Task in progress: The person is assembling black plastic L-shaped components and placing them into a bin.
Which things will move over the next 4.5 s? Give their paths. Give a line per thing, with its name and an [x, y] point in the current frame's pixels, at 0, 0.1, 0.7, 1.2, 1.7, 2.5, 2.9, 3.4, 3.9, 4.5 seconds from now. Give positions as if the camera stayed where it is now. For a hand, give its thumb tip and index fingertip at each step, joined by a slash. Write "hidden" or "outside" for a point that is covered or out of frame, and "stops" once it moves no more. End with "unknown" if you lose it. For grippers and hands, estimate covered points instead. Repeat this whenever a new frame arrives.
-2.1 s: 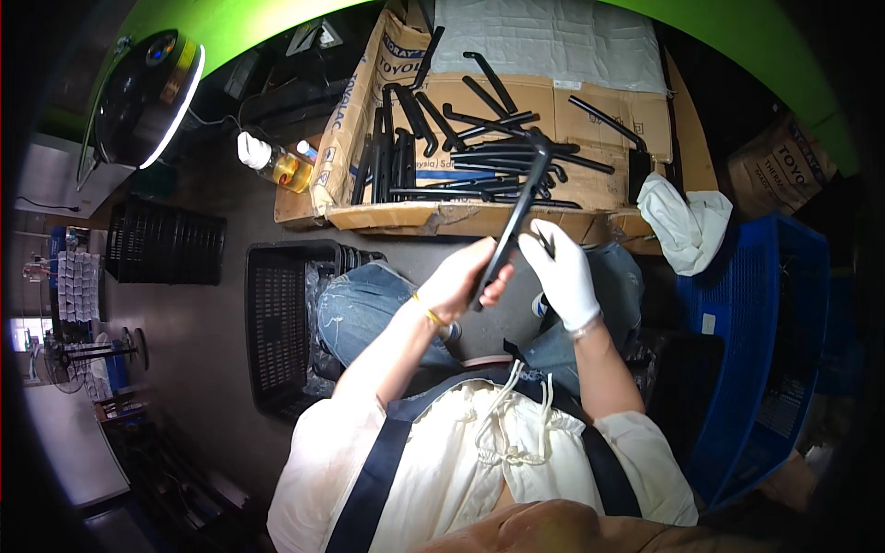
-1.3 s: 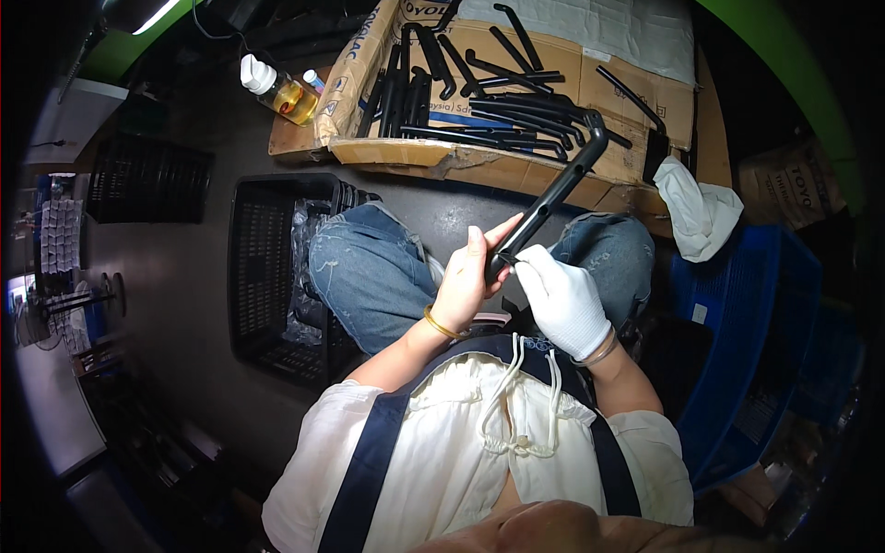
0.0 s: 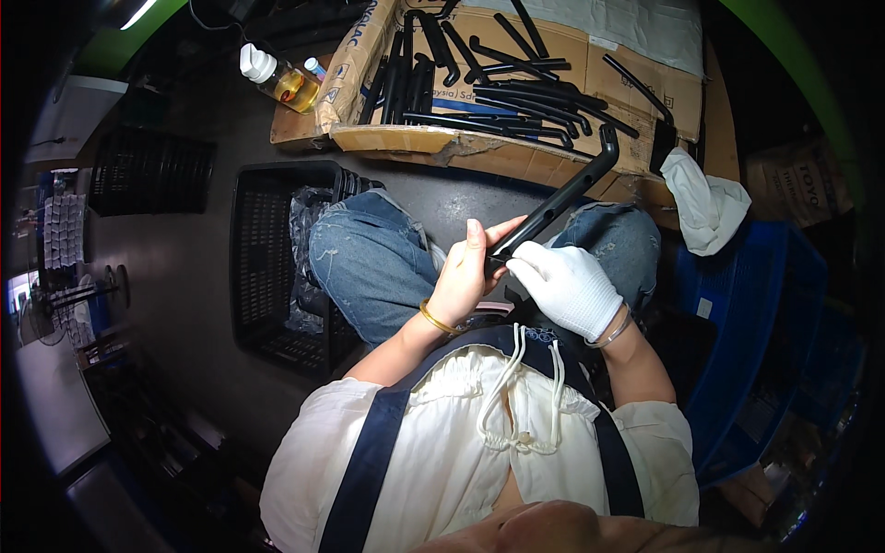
black L-shaped plastic handle: [552, 209] [552, 209] [550, 180] [510, 182] [518, 185] [505, 185] [502, 182] [523, 256] [487, 246] [494, 252]
small black trimming knife: [503, 259] [503, 259] [561, 209] [527, 234] [518, 252] [510, 250] [509, 247] [599, 196] [504, 250] hidden
left hand: [472, 216]/[520, 225] [473, 216]/[520, 227] [527, 256]/[517, 224] [497, 234]/[510, 221] [506, 248]/[514, 226] [503, 249]/[498, 225] [499, 244]/[497, 223] [492, 275]/[510, 298] [484, 245]/[501, 246] [493, 260]/[501, 260]
right hand: [520, 265]/[523, 266] [521, 266]/[521, 265] [534, 212]/[529, 209] [539, 242]/[535, 237] [522, 262]/[531, 262] [513, 261]/[521, 265] [510, 261]/[521, 264] [565, 196]/[564, 194] [517, 264]/[515, 254] [527, 251]/[528, 252]

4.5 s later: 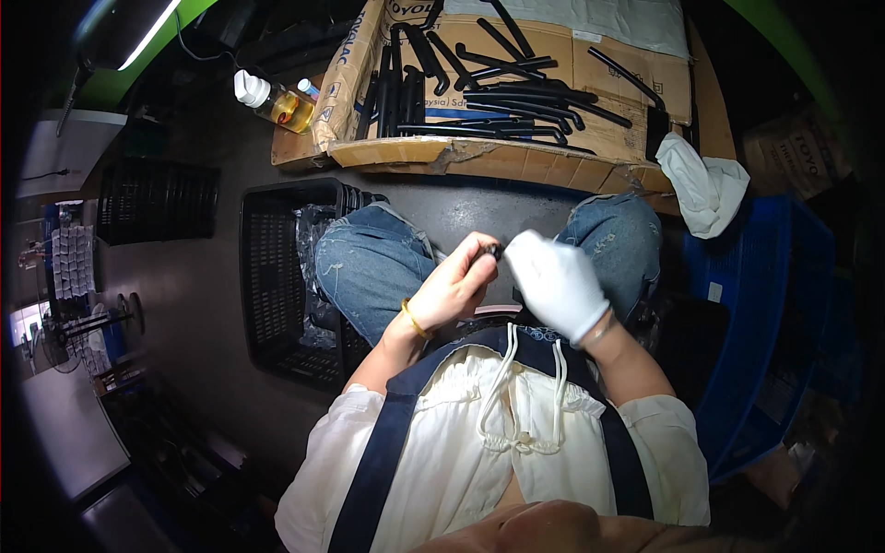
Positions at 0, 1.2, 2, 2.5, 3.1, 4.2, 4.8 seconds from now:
black L-shaped plastic handle: [492, 253] [466, 247] [459, 250] [442, 276] [493, 257] [338, 251] [329, 246]
small black trimming knife: hidden [472, 270] [506, 235] [506, 266] hidden hidden [555, 225]
left hand: [492, 261]/[501, 260] [467, 275]/[467, 264] [458, 293]/[462, 278] [362, 213]/[401, 221] [447, 192]/[499, 190] [352, 251]/[340, 252] [302, 197]/[302, 189]
right hand: [525, 249]/[526, 250] [484, 280]/[489, 277] [510, 249]/[507, 251] [480, 272]/[484, 268] [507, 321]/[523, 319] [529, 260]/[528, 266] [546, 238]/[544, 224]

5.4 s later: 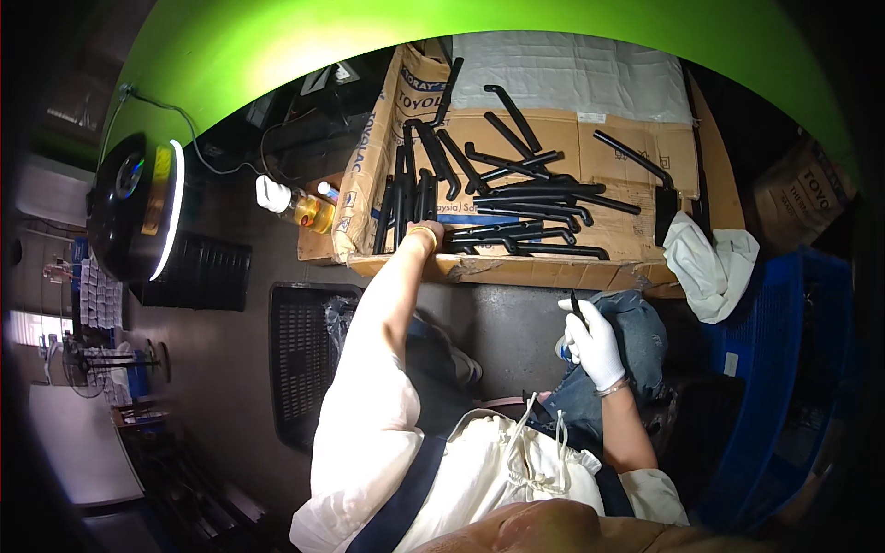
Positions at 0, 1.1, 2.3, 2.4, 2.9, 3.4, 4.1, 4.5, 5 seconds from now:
black L-shaped plastic handle: [480, 229] [517, 291] [516, 302] [517, 303] [513, 301] [530, 308] [498, 316] [505, 323] [522, 331]
small black trimming knife: [577, 308] [554, 310] [507, 382] [507, 382] [508, 378] [534, 358] [540, 361] [516, 383] [495, 396]
left hand: [439, 246]/[443, 232] [486, 338]/[514, 320] [500, 387]/[505, 343] [501, 388]/[506, 344] [503, 387]/[504, 345] [509, 377]/[503, 351] [492, 366]/[496, 375] [474, 364]/[497, 374] [475, 360]/[501, 379]
right hand: [569, 320]/[561, 309] [552, 315]/[544, 326] [514, 391]/[520, 389] [515, 391]/[521, 391] [513, 387]/[520, 391] [508, 364]/[517, 361] [548, 372]/[535, 361] [525, 393]/[523, 388] [503, 407]/[510, 399]

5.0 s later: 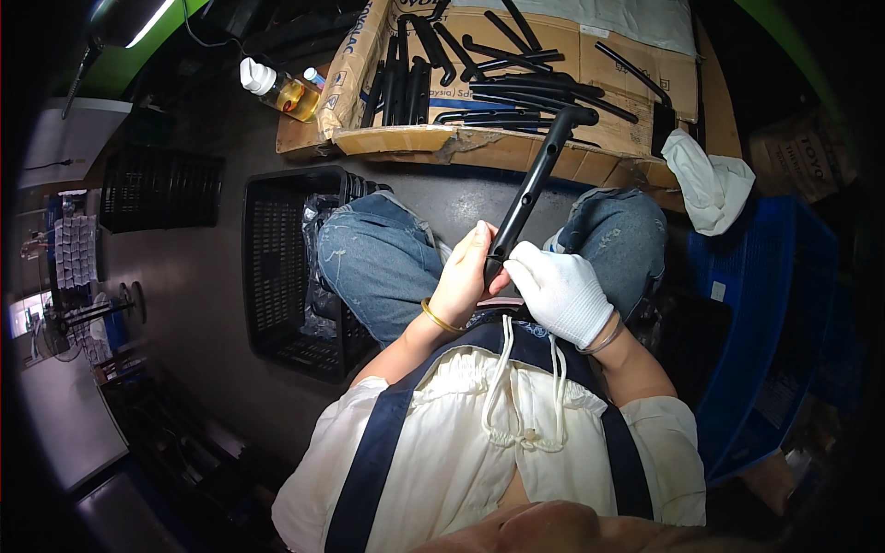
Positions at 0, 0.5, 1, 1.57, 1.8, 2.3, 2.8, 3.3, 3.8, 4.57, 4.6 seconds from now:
black L-shaped plastic handle: [530, 194] [541, 203] [541, 200] [542, 206] [541, 201] [516, 187] [529, 199] [535, 202] [530, 197] [510, 173] [507, 174]
small black trimming knife: [502, 261] [501, 268] [499, 265] [498, 272] [499, 267] [507, 251] [504, 261] [503, 263] [520, 248] [546, 225] [548, 224]
left hand: [479, 221]/[505, 246] [488, 230]/[508, 249] [480, 222]/[508, 251] [481, 225]/[509, 254] [481, 222]/[510, 255] [483, 225]/[504, 243] [490, 230]/[503, 250] [490, 229]/[505, 247] [493, 229]/[504, 243] [504, 245]/[512, 219] [504, 246]/[511, 216]
right hand: [512, 273]/[518, 265] [520, 280]/[523, 272] [517, 286]/[516, 270] [522, 284]/[520, 274] [519, 285]/[516, 273] [517, 261]/[517, 258] [518, 272]/[524, 268] [520, 271]/[519, 267] [521, 263]/[522, 257] [546, 227]/[539, 228] [544, 236]/[539, 237]

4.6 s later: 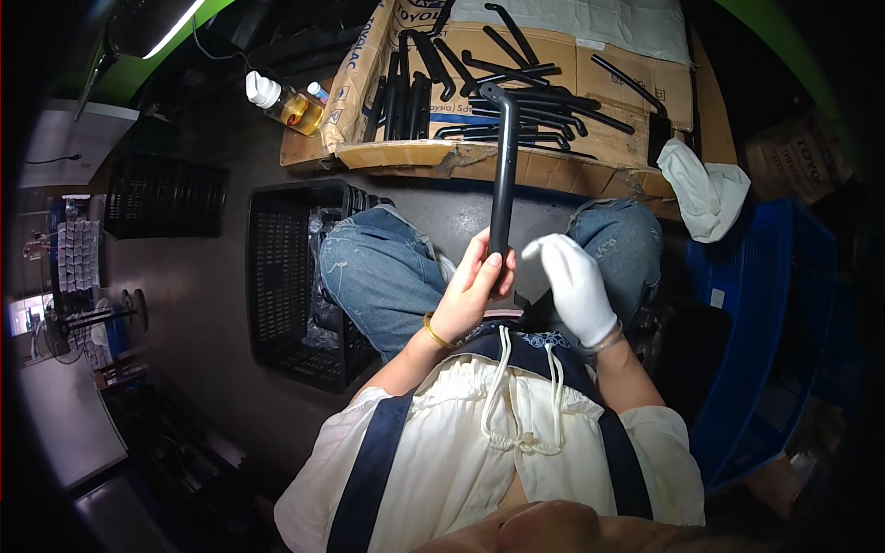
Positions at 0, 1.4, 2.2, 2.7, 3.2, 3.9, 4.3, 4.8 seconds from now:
black L-shaped plastic handle: [503, 187] [545, 244] [508, 250] [512, 252] [511, 253] [506, 240] [501, 283] [474, 247]
small black trimming knife: [544, 235] [605, 184] [520, 255] [519, 258] [518, 258] [551, 236] [515, 251] [474, 268]
left hand: [501, 257]/[508, 228] [505, 300]/[512, 272] [509, 259]/[518, 244] [514, 264]/[518, 245] [512, 264]/[512, 247] [499, 247]/[505, 232] [481, 255]/[510, 253] [465, 272]/[470, 263]
right hand: [539, 246]/[535, 247] [587, 186]/[596, 169] [533, 267]/[530, 264] [532, 269]/[532, 264] [529, 269]/[532, 266] [536, 238]/[541, 230] [503, 260]/[503, 246] [488, 282]/[488, 279]

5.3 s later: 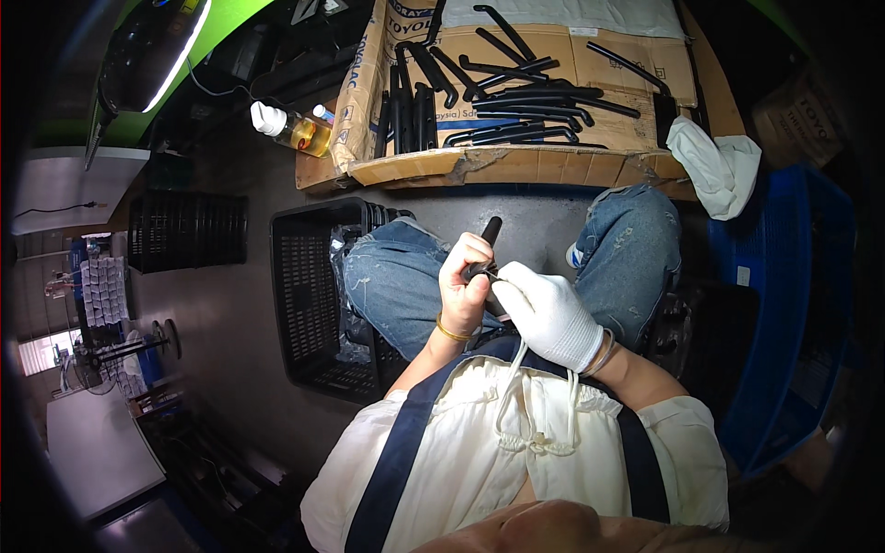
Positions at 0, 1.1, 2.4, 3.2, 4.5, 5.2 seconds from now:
black L-shaped plastic handle: [481, 252] [486, 277] [731, 298] [632, 390] hidden hidden
black L-shaped plastic handle: hidden hidden hidden hidden [519, 105] [569, 171]
small black trimming knife: [492, 275] [533, 259] hidden hidden [650, 247] [582, 189]
left hand: [489, 282]/[488, 268] [406, 232]/[447, 246] [558, 232]/[566, 226] [586, 240]/[588, 241] [495, 122]/[485, 115] [547, 246]/[557, 230]
right hand: [501, 289]/[504, 288] [506, 261]/[509, 261] [708, 310]/[696, 320] [616, 384]/[607, 395] [638, 249]/[640, 234] [551, 188]/[560, 199]

